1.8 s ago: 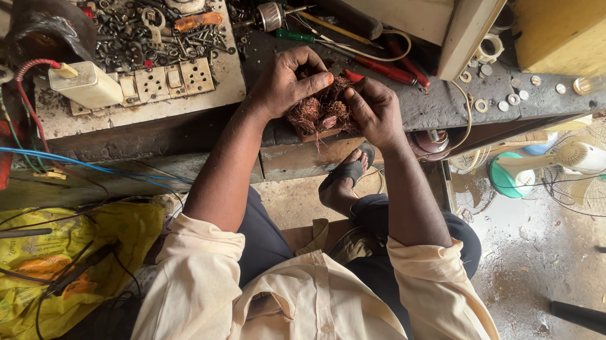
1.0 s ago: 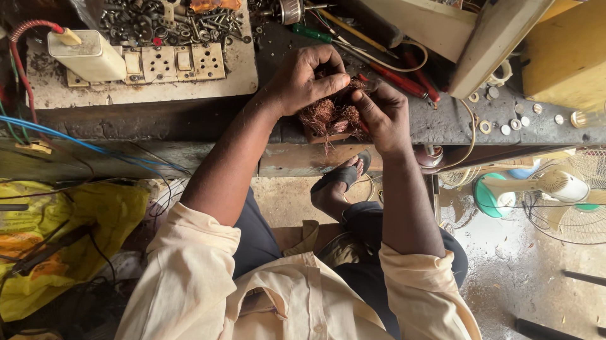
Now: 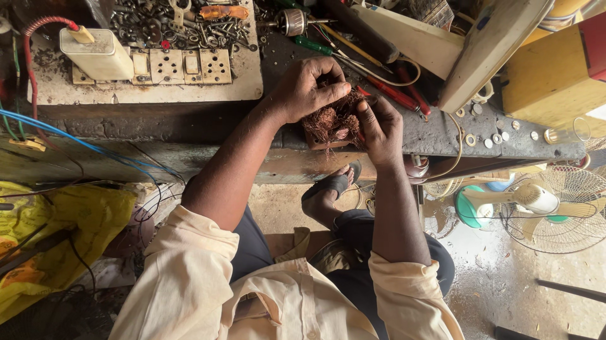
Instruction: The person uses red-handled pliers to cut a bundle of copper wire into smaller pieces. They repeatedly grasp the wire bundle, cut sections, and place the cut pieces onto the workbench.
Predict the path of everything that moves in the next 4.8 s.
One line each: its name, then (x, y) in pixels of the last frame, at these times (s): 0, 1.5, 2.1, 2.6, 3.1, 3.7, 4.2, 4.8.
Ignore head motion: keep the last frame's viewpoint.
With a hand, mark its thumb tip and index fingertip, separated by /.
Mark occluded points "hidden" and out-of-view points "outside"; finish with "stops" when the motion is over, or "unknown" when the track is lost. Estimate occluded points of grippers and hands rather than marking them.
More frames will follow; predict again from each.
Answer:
right hand: (362, 104)/(357, 107) (358, 105)/(360, 109) (359, 105)/(357, 114) (357, 106)/(355, 108) (359, 106)/(356, 93) (360, 106)/(358, 105) (360, 107)/(359, 107) (359, 107)/(357, 111)

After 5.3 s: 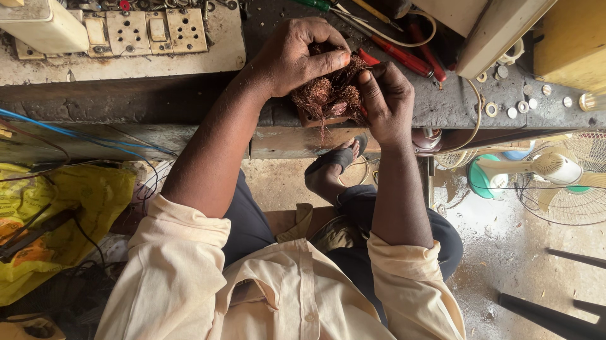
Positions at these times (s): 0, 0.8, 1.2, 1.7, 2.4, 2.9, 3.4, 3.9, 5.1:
copper wire bundle on a metal core: (330, 93) (330, 93) (331, 93) (328, 92) (329, 95) (327, 97) (332, 94) (330, 88) (329, 78)
left hand: (348, 60)/(345, 55) (347, 60)/(344, 54) (347, 61)/(345, 55) (347, 59)/(345, 54) (344, 57)/(342, 56) (343, 59)/(336, 57) (343, 55)/(334, 53) (326, 30)/(335, 42) (303, 121)/(258, 42)
right hand: (363, 74)/(364, 85) (366, 70)/(363, 86) (365, 72)/(362, 73) (361, 77)/(362, 84) (366, 69)/(366, 75) (349, 72)/(349, 60) (360, 69)/(359, 61) (396, 65)/(364, 57) (405, 60)/(372, 52)

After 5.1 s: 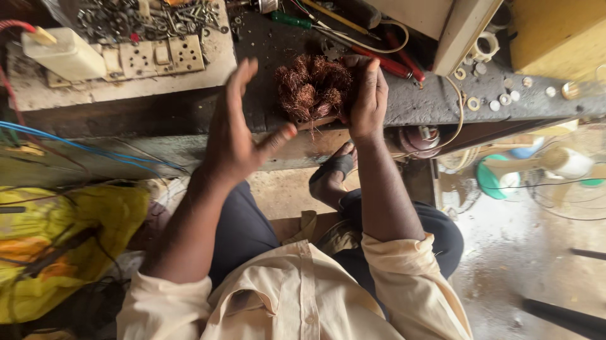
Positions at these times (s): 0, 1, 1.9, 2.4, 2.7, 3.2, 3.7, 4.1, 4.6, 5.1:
copper wire bundle on a metal core: (314, 90) (314, 93) (285, 73) (264, 68) (264, 68) (267, 71) (267, 71) (267, 73) (277, 75) (298, 83)
red-handled cutting pliers: (341, 67) (341, 67) (329, 79) (327, 75) (325, 73) (323, 73) (323, 70) (322, 72) (328, 70) (332, 65)
left hand: (289, 127)/(244, 65) (326, 135)/(273, 47) (252, 64)/(268, 56) (216, 67)/(259, 64) (216, 66)/(260, 62) (218, 67)/(260, 57) (218, 67)/(264, 64) (216, 67)/(263, 65) (230, 67)/(259, 49) (278, 85)/(252, 50)
right hand: (379, 66)/(350, 63) (386, 70)/(348, 62) (343, 71)/(339, 66) (335, 75)/(339, 68) (331, 78)/(336, 69) (326, 81)/(331, 72) (323, 81)/(330, 72) (322, 82)/(329, 74) (322, 83)/(328, 74) (320, 87)/(328, 73)

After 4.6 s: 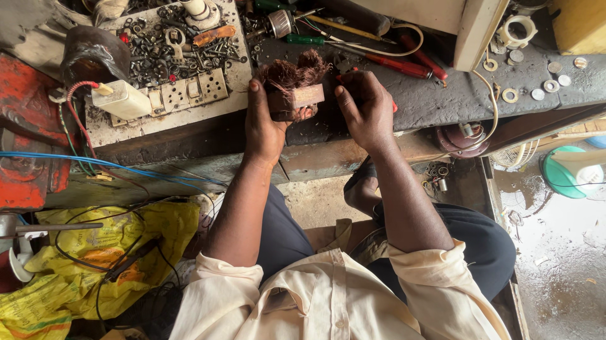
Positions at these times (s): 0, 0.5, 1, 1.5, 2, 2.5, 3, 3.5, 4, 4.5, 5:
copper wire bundle on a metal core: (294, 87) (316, 92) (322, 94) (319, 104) (320, 104) (317, 103) (316, 102) (318, 101) (302, 106) (310, 106) (308, 108)
red-handled cutting pliers: (347, 75) (353, 69) (353, 69) (353, 69) (353, 69) (353, 69) (353, 69) (354, 70) (355, 71) (364, 70) (401, 89)
left hand: (250, 86)/(277, 66) (294, 97)/(272, 67) (318, 112)/(289, 75) (319, 143)/(284, 80) (320, 144)/(282, 80) (320, 140)/(281, 80) (318, 140)/(280, 81) (305, 126)/(282, 79) (307, 135)/(277, 80) (315, 147)/(279, 78) (318, 143)/(274, 79)
right hand: (338, 89)/(345, 80) (339, 93)/(345, 79) (331, 95)/(345, 82) (338, 98)/(342, 80) (342, 99)/(343, 78) (337, 99)/(343, 77) (336, 98)/(343, 78) (345, 89)/(342, 73) (349, 110)/(346, 87) (358, 115)/(359, 83) (411, 114)/(400, 108)

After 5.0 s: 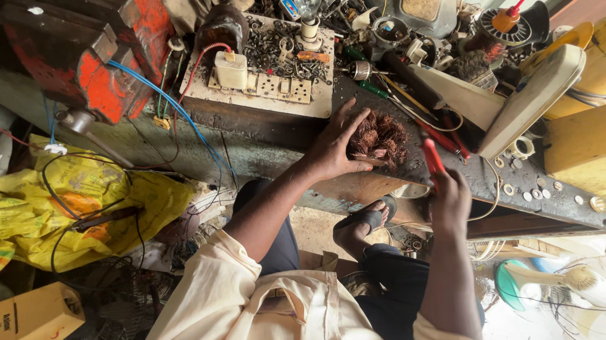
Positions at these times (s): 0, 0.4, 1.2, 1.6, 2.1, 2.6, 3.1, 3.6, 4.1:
red-handled cutting pliers: (433, 159) (419, 207) (376, 205) (378, 190) (384, 188) (382, 187) (376, 187) (373, 189) (366, 193)
left hand: (369, 171)/(366, 107) (373, 170)/(374, 122) (374, 166)/(371, 133) (374, 160)/(372, 133) (373, 161)/(373, 134) (380, 156)/(370, 134) (383, 148)/(373, 134) (380, 139)/(367, 136) (381, 141)/(367, 140)
right hand: (445, 177)/(435, 171) (421, 234)/(418, 214) (372, 219)/(368, 209) (379, 201)/(371, 190) (386, 198)/(378, 191) (378, 194)/(376, 192) (366, 198)/(365, 190) (362, 200)/(362, 191) (356, 194)/(357, 185)

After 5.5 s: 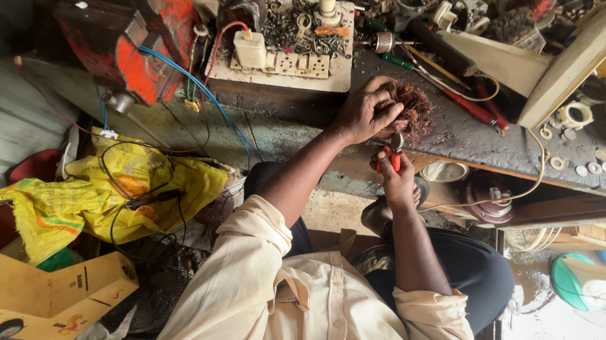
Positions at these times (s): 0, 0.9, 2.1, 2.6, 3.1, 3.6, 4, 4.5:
red-handled cutting pliers: (394, 156) (378, 183) (386, 164) (393, 163) stops
left hand: (399, 107)/(392, 100) (392, 104)/(381, 103) (390, 108)/(375, 109) (391, 109)/(376, 111) (390, 108)/(377, 107) (390, 105)/(382, 103) (390, 105)/(383, 102) (389, 104)/(384, 98)
right hand: (381, 154)/(379, 151) (371, 189)/(362, 193) (376, 182)/(374, 170) (394, 179)/(387, 174) (392, 170)/(389, 167) (385, 177)/(382, 176) (379, 180)/(381, 175) (380, 175)/(377, 168)

